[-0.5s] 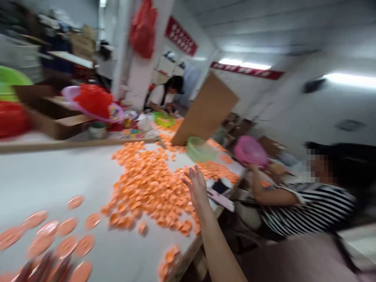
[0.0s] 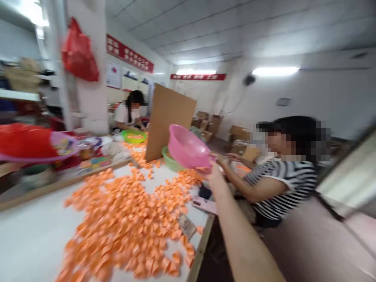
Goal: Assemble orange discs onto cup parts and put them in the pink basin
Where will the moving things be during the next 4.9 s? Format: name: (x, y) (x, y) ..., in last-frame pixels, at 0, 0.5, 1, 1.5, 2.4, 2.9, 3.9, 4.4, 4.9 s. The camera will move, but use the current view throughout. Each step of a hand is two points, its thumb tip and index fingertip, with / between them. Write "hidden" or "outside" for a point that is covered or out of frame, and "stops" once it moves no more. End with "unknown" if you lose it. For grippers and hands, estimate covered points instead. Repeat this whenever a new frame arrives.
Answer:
pink plastic basin: (154, 172) (44, 208) outside outside stops
orange plastic cup part: hidden hidden hidden (63, 280) outside outside outside stops

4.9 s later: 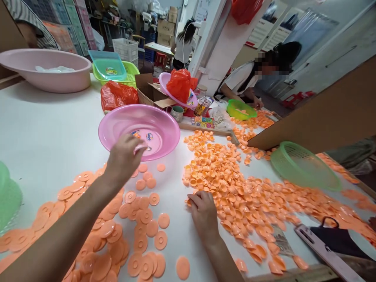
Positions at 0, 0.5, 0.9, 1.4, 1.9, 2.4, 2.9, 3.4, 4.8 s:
orange plastic cup part: (137, 137) (133, 130) stops
orange plastic cup part: (189, 201) (167, 199) (168, 201) (169, 198) (145, 140) (126, 143) stops
small orange disc: hidden (162, 199) (165, 201) (167, 197) (146, 141) (126, 144) stops
orange plastic cup part: hidden hidden hidden hidden hidden (187, 181) (182, 192) (186, 191) (161, 171)
small orange disc: hidden hidden hidden hidden hidden hidden (167, 198) (168, 199) (163, 173)
left hand: (145, 147)/(146, 145) (166, 197)/(164, 199) (160, 201)/(164, 202) (163, 195)/(164, 198) (142, 144)/(145, 142) (155, 193)/(159, 192) (166, 200)/(167, 198) (165, 201)/(167, 197) (157, 174)/(157, 177)
right hand: (193, 197)/(186, 197) (169, 195)/(171, 198) (169, 196)/(171, 200) (170, 198)/(170, 200) (188, 181)/(184, 177) (186, 185)/(184, 180) (184, 194)/(181, 188) (190, 187)/(185, 190) (178, 209)/(175, 210)

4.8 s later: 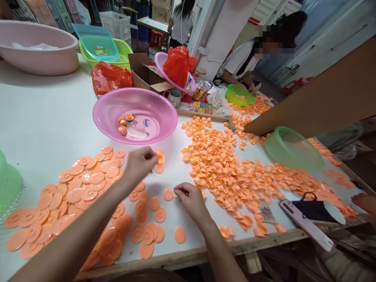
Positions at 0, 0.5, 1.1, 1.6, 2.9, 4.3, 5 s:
orange plastic cup part: (159, 157) (140, 130) stops
small orange disc: (161, 159) (141, 131) (141, 131) (141, 131) hidden hidden hidden
orange plastic cup part: hidden (201, 198) (190, 196) (182, 202) (160, 175) (154, 122) (154, 122)
small orange disc: hidden hidden (172, 210) (172, 210) (161, 178) (154, 123) (154, 123)
orange plastic cup part: hidden hidden hidden hidden (188, 188) (165, 199) (162, 198)
left hand: (156, 158)/(155, 160) (155, 203)/(159, 207) (166, 209)/(171, 207) (169, 211)/(172, 208) (155, 180)/(161, 176) (156, 205)/(158, 203) (158, 200)/(157, 204)
right hand: (176, 190)/(173, 191) (204, 200)/(200, 193) (201, 198)/(194, 192) (185, 200)/(183, 202) (187, 195)/(184, 194) (167, 196)/(168, 199) (164, 200)/(165, 204)

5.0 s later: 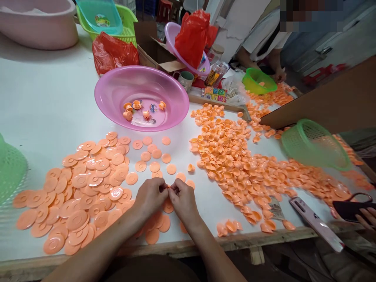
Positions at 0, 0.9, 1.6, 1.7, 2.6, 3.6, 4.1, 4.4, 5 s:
orange plastic cup part: (169, 188) (134, 103) (134, 103) (134, 103) hidden hidden hidden hidden hidden
small orange disc: (166, 188) (134, 103) hidden hidden hidden hidden hidden hidden hidden
orange plastic cup part: (191, 168) (175, 174) (163, 174) (162, 175) (136, 97) hidden hidden hidden hidden
small orange disc: hidden (156, 176) (161, 175) (161, 176) (136, 95) hidden hidden hidden hidden
orange plastic cup part: hidden hidden hidden hidden (201, 172) (172, 189) (171, 192) (168, 192) (152, 112)
small orange disc: hidden hidden hidden hidden hidden (170, 187) (171, 189) (169, 190) (154, 118)
left hand: (165, 189)/(164, 193) (149, 166)/(151, 170) (161, 174)/(164, 176) (161, 174)/(164, 177) (162, 196)/(169, 192) (169, 186)/(173, 187) (171, 186)/(171, 189) (172, 188)/(168, 189) (152, 119)/(147, 114)
right hand: (171, 189)/(172, 194) (177, 171)/(179, 172) (167, 175)/(168, 177) (166, 175)/(167, 178) (199, 173)/(198, 168) (175, 195)/(169, 196) (175, 197)/(167, 193) (200, 180)/(195, 176) (207, 178)/(202, 170)

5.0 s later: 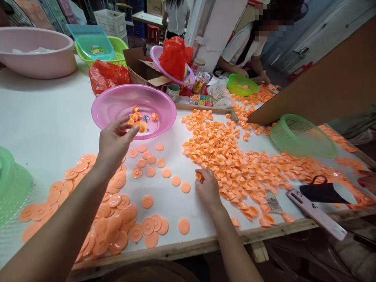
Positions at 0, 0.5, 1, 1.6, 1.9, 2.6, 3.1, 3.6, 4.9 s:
orange plastic cup part: (199, 175) (192, 189) (170, 190) (168, 187) (164, 186) (125, 113) (125, 113) hidden hidden
small orange disc: (147, 202) (166, 192) (165, 190) (165, 187) (166, 187) (124, 113) (124, 113) hidden hidden
orange plastic cup part: hidden hidden (206, 188) (206, 188) (206, 188) (155, 205) (154, 201) (148, 191) hidden
small orange disc: hidden hidden hidden hidden hidden (151, 206) (152, 200) (148, 193) hidden
orange plastic cup part: hidden (199, 177) (199, 177) (199, 177) (199, 177) (199, 177) (199, 177) (199, 177) (156, 192)
left hand: (139, 129)/(135, 125) (160, 193)/(161, 194) (162, 192)/(163, 193) (164, 186)/(161, 194) (161, 181)/(160, 187) (145, 206)/(146, 212) (151, 202)/(147, 209) (144, 189)/(144, 193) (148, 195)/(150, 190)
right hand: (200, 178)/(194, 171) (191, 187)/(192, 186) (171, 188)/(173, 190) (168, 186)/(169, 191) (184, 184)/(178, 183) (158, 203)/(158, 207) (158, 201)/(158, 207) (170, 185)/(166, 188) (158, 189)/(154, 186)

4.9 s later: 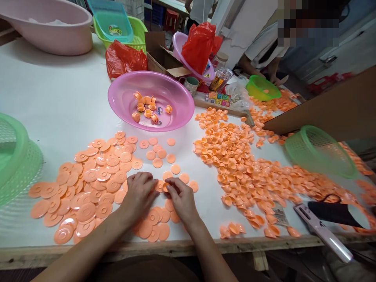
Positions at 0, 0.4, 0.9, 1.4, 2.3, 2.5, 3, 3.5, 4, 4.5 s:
orange plastic cup part: (166, 186) (162, 186) (159, 188) (156, 186) (168, 193) (171, 184) (166, 142) (162, 108) stops
small orange disc: (160, 186) (161, 188) (158, 192) (155, 183) (166, 195) (170, 182) (166, 145) (162, 110) stops
orange plastic cup part: hidden hidden hidden hidden hidden hidden (233, 200) (206, 195) (183, 194) (192, 190)
left hand: (157, 189)/(159, 184) (158, 186)/(160, 186) (157, 183)/(154, 192) (157, 185)/(157, 182) (171, 192)/(172, 189) (180, 185)/(182, 185) (159, 136)/(157, 127) (155, 187)/(160, 183) (163, 191)/(168, 188) (163, 189)/(165, 179)
right hand: (169, 185)/(165, 181) (165, 183)/(164, 187) (163, 185)/(159, 191) (163, 186)/(160, 189) (174, 192)/(171, 187) (180, 186)/(179, 180) (236, 197)/(232, 195) (209, 192)/(207, 193) (188, 194)/(185, 196) (192, 188)/(189, 190)

